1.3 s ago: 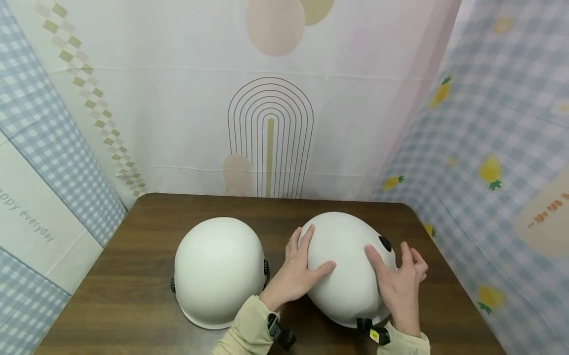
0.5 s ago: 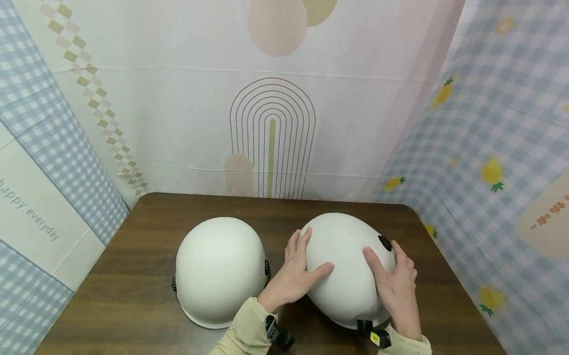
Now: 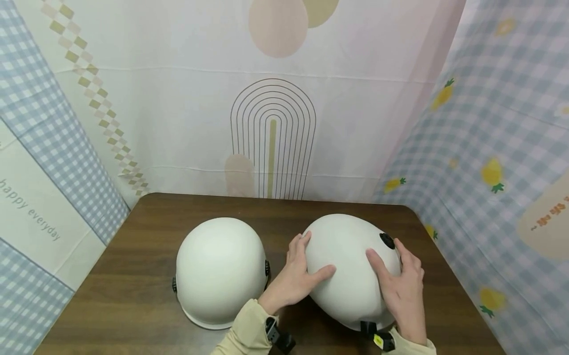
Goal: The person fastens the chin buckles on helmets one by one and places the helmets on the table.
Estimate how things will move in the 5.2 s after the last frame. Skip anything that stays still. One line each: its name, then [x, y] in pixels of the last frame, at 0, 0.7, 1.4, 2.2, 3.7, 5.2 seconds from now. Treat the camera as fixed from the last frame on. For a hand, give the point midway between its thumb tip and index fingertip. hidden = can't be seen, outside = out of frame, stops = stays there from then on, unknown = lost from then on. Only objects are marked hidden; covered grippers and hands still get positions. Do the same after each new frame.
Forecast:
left hand: [321, 246] [320, 248] [319, 248] [320, 250] [318, 257] [349, 251]

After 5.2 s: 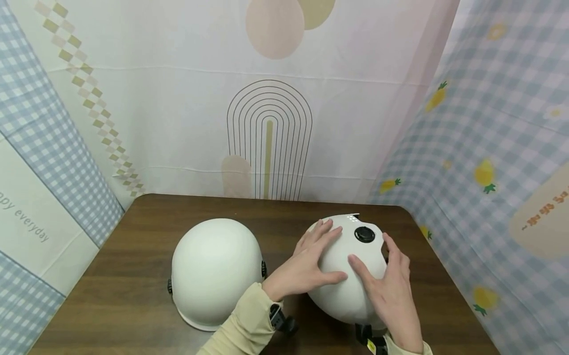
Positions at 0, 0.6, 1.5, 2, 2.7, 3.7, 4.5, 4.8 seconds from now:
white helmet with black lining: [347, 269] [346, 269] [344, 269] [344, 270] [340, 272] [334, 272] [328, 273] [327, 272]
left hand: [345, 250] [352, 249] [342, 251] [345, 243] [343, 248] [334, 242] [320, 250] [315, 251]
right hand: [371, 243] [378, 244] [376, 268] [371, 274] [367, 276] [364, 273] [368, 267] [370, 266]

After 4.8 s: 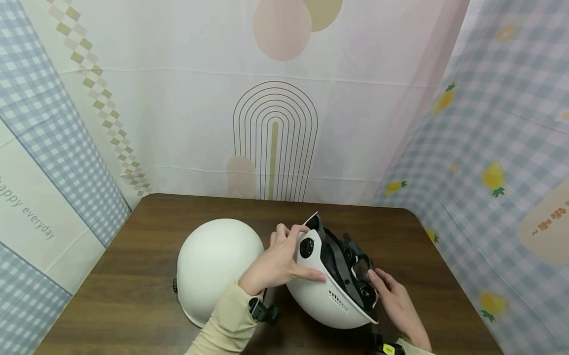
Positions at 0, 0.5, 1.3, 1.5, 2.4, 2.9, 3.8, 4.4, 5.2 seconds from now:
white helmet with black lining: [332, 274] [336, 275] [340, 280] [340, 280] [343, 286] stops
left hand: [319, 253] [312, 259] [302, 281] [303, 281] [323, 260] [315, 266] [310, 258] [310, 264] [327, 237]
right hand: [375, 268] [382, 270] [392, 265] [392, 265] [402, 257] [397, 221] [367, 227] [363, 229] [377, 222]

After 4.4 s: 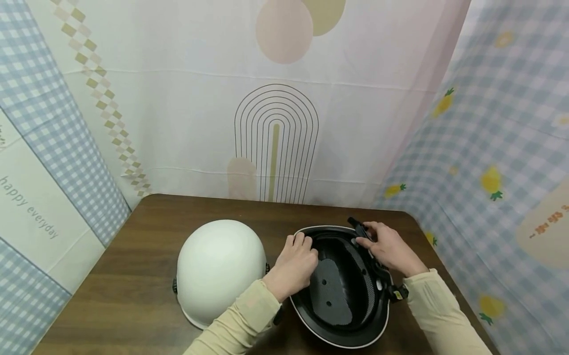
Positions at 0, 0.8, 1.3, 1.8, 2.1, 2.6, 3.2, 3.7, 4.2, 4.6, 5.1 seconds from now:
left hand: [310, 265] [326, 238] [323, 232] [323, 227] [328, 233] [332, 238] [333, 243] [334, 246] [335, 247] [336, 248] [340, 250]
right hand: [362, 230] [377, 223] [384, 211] [366, 222] [351, 232] [340, 237] [339, 240] [343, 246] [342, 247] [343, 247] [340, 252]

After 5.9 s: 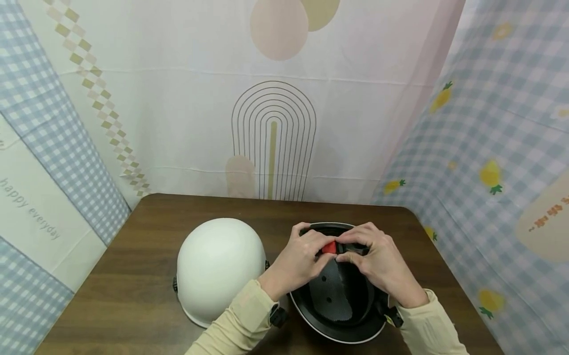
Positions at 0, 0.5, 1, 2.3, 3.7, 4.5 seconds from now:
left hand: [338, 247] [330, 250] [321, 251] [295, 239] [293, 244] [295, 243]
right hand: [338, 249] [339, 251] [336, 254] [295, 275] [293, 283] [298, 272]

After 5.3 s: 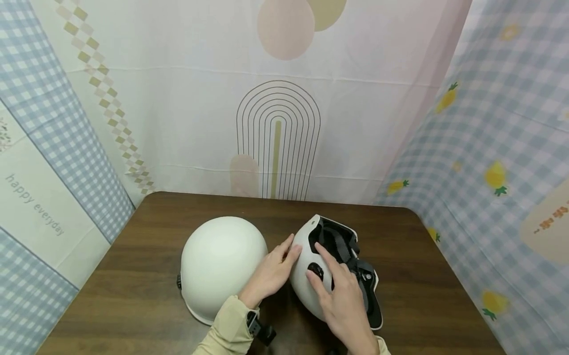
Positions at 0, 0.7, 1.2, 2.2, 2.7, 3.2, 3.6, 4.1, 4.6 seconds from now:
right hand: [312, 257] [323, 251] [331, 247] [343, 243] [352, 238] [361, 236] [364, 238] [369, 237] [372, 238]

